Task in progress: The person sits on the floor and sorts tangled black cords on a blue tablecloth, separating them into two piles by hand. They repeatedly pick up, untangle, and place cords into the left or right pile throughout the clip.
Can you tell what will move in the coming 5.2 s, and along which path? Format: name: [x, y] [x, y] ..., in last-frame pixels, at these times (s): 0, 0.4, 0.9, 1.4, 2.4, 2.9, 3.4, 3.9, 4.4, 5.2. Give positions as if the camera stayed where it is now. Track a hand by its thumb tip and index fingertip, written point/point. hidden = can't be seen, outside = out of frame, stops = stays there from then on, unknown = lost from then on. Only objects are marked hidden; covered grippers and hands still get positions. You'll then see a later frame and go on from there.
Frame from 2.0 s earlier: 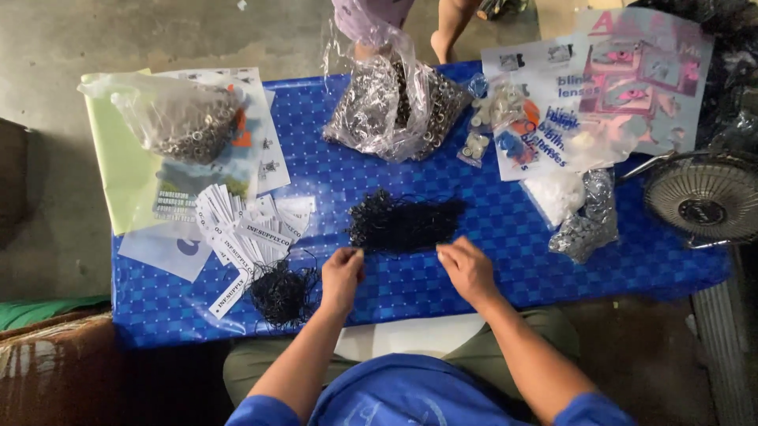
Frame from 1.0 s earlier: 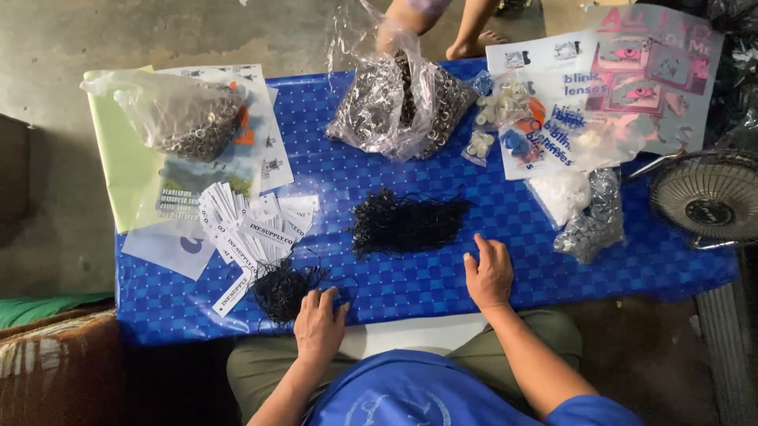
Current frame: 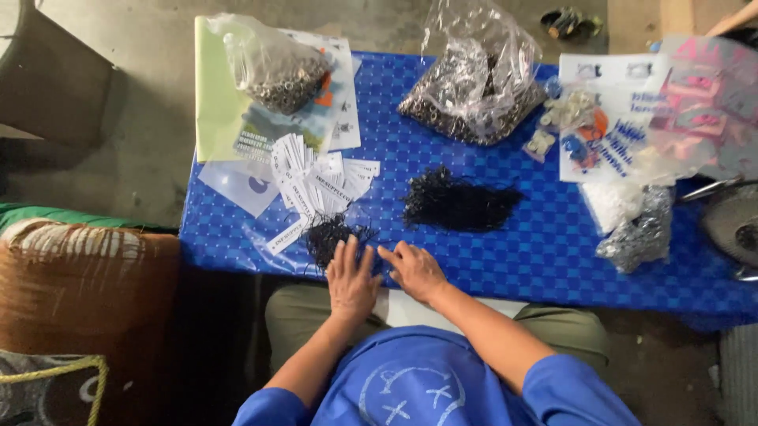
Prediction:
thin black cord: hidden hidden hidden hidden [372, 251] [398, 256] [417, 262] [423, 269] [449, 237] [452, 236]
thin black cord: hidden hidden hidden hidden hidden hidden hidden hidden [417, 301] [404, 292]
left hand: [379, 278]/[371, 248] [392, 282]/[382, 251] [415, 259]/[414, 236] [368, 232]/[360, 228] [368, 242]/[370, 237] [392, 243]/[397, 242] [396, 257]/[400, 258] [389, 258]/[392, 261] [423, 282]/[426, 281] [405, 283]/[402, 282]
right hand: [389, 271]/[377, 249] [433, 284]/[431, 258] [461, 291]/[461, 268] [457, 288]/[459, 266] [457, 291]/[460, 272] [418, 273]/[415, 241] [433, 263]/[429, 267] [454, 269]/[451, 271] [488, 247]/[485, 247] [491, 260]/[498, 245]

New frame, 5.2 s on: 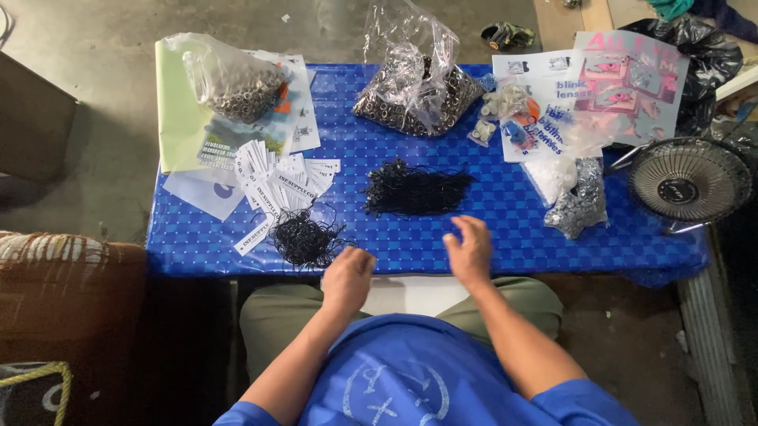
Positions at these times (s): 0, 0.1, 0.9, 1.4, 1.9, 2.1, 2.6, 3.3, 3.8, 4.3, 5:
thin black cord: [372, 271] [386, 277] [408, 257] [415, 212] hidden hidden hidden hidden hidden hidden hidden
thin black cord: hidden hidden hidden hidden hidden hidden [436, 213] [454, 247] [441, 255] [418, 269] [414, 241]
left hand: [372, 262]/[369, 262] [387, 269]/[383, 268] [367, 262]/[367, 261] [379, 214]/[372, 204] [377, 259]/[371, 232] [382, 264]/[378, 238] [379, 271]/[377, 246] [403, 257]/[399, 237] [392, 286]/[391, 262] [408, 277]/[411, 279] [379, 244]/[377, 248]
right hand: [450, 234]/[454, 219] [412, 251]/[407, 235] [446, 260]/[445, 262] [454, 210]/[455, 206] [465, 236]/[470, 230] [454, 247]/[466, 245] [458, 218]/[452, 216] [465, 223]/[464, 219] [454, 246]/[460, 247] [431, 239]/[429, 247] [452, 238]/[448, 235]

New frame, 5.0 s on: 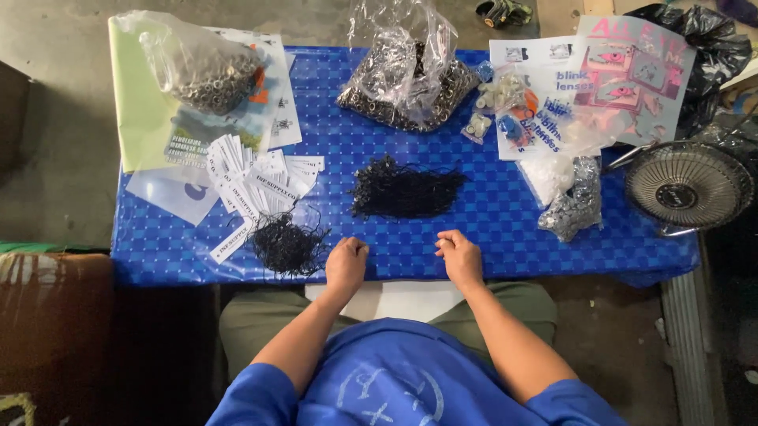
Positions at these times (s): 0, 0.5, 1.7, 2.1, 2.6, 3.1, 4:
thin black cord: [402, 245] [401, 214] [397, 220] stops
left hand: [365, 249]/[363, 252] [372, 213]/[371, 213] [359, 234]/[355, 230] [380, 262]/[367, 233] [393, 249]/[376, 221] [385, 265]/[372, 235] [397, 246]/[389, 215]
right hand: [442, 241]/[437, 237] [437, 220]/[430, 217] [432, 234]/[438, 241] [420, 262]/[427, 237] [417, 249]/[432, 223] [417, 257]/[423, 231] [416, 244]/[421, 229]

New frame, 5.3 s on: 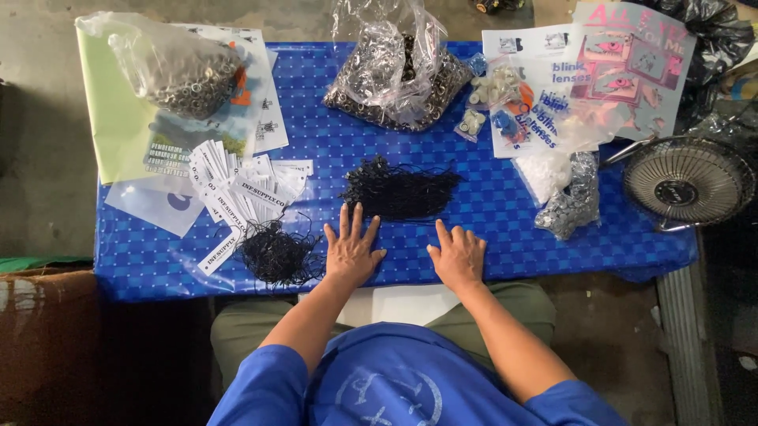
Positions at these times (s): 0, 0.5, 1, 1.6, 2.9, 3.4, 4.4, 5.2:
thin black cord: hidden hidden hidden hidden [354, 265] [366, 243] hidden hidden
left hand: [385, 252]/[376, 219] [383, 253]/[375, 218] [346, 240]/[338, 212] [307, 279]/[296, 261] [355, 264]/[346, 265] [329, 238]/[324, 242] [325, 260]/[318, 239] [367, 239]/[347, 211]
right hand: [430, 247]/[440, 224] [430, 243]/[440, 215] [428, 258]/[437, 229] [426, 263]/[429, 238] [371, 281]/[364, 247] [400, 247]/[403, 251] [405, 278]/[411, 247] [421, 238]/[438, 211]

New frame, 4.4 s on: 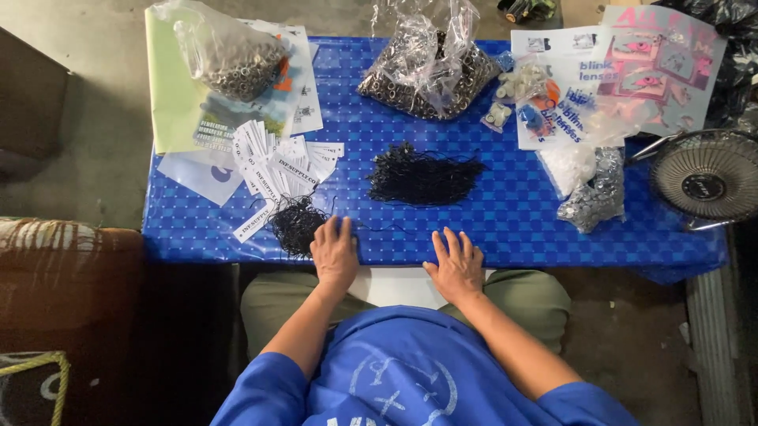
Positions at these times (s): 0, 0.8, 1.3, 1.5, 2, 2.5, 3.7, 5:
thin black cord: hidden hidden hidden hidden hidden [346, 239] [353, 239] [387, 238]
left hand: [354, 240]/[348, 219] [394, 223]/[377, 196] [360, 229]/[353, 203] [323, 240]/[317, 219] [348, 238]/[345, 241] [348, 239]/[346, 235] [358, 245]/[350, 242] [376, 220]/[376, 221]
right hand: [428, 264]/[436, 235] [445, 226]/[463, 202] [448, 240]/[467, 210] [447, 251]/[462, 224] [446, 248]/[461, 223] [446, 248]/[459, 222] [446, 248]/[460, 222] [402, 249]/[395, 238]

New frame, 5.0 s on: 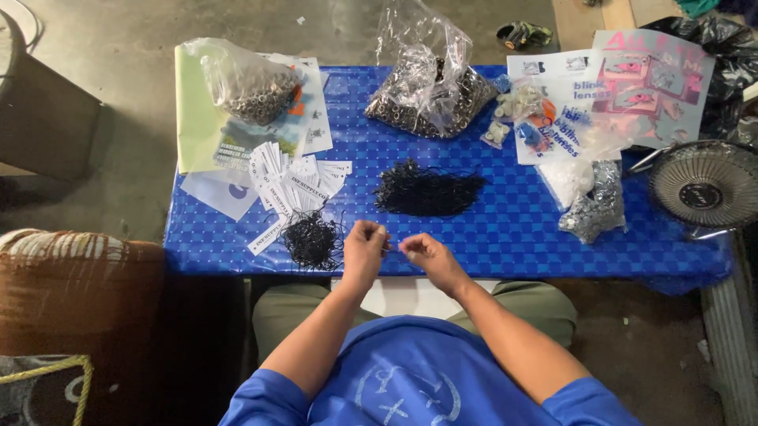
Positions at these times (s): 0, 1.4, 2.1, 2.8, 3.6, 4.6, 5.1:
thin black cord: [392, 246] [418, 238] [421, 225] [424, 215] hidden hidden hidden
left hand: [382, 228]/[382, 230] [375, 255]/[371, 233] [383, 246]/[381, 225] [394, 239]/[383, 211] [338, 255]/[332, 243] [338, 249]/[336, 247] [331, 236]/[326, 237]
right hand: [407, 256]/[400, 246] [462, 261]/[466, 240] [447, 252]/[457, 232] [447, 241]/[461, 218] [442, 256]/[456, 229] stops

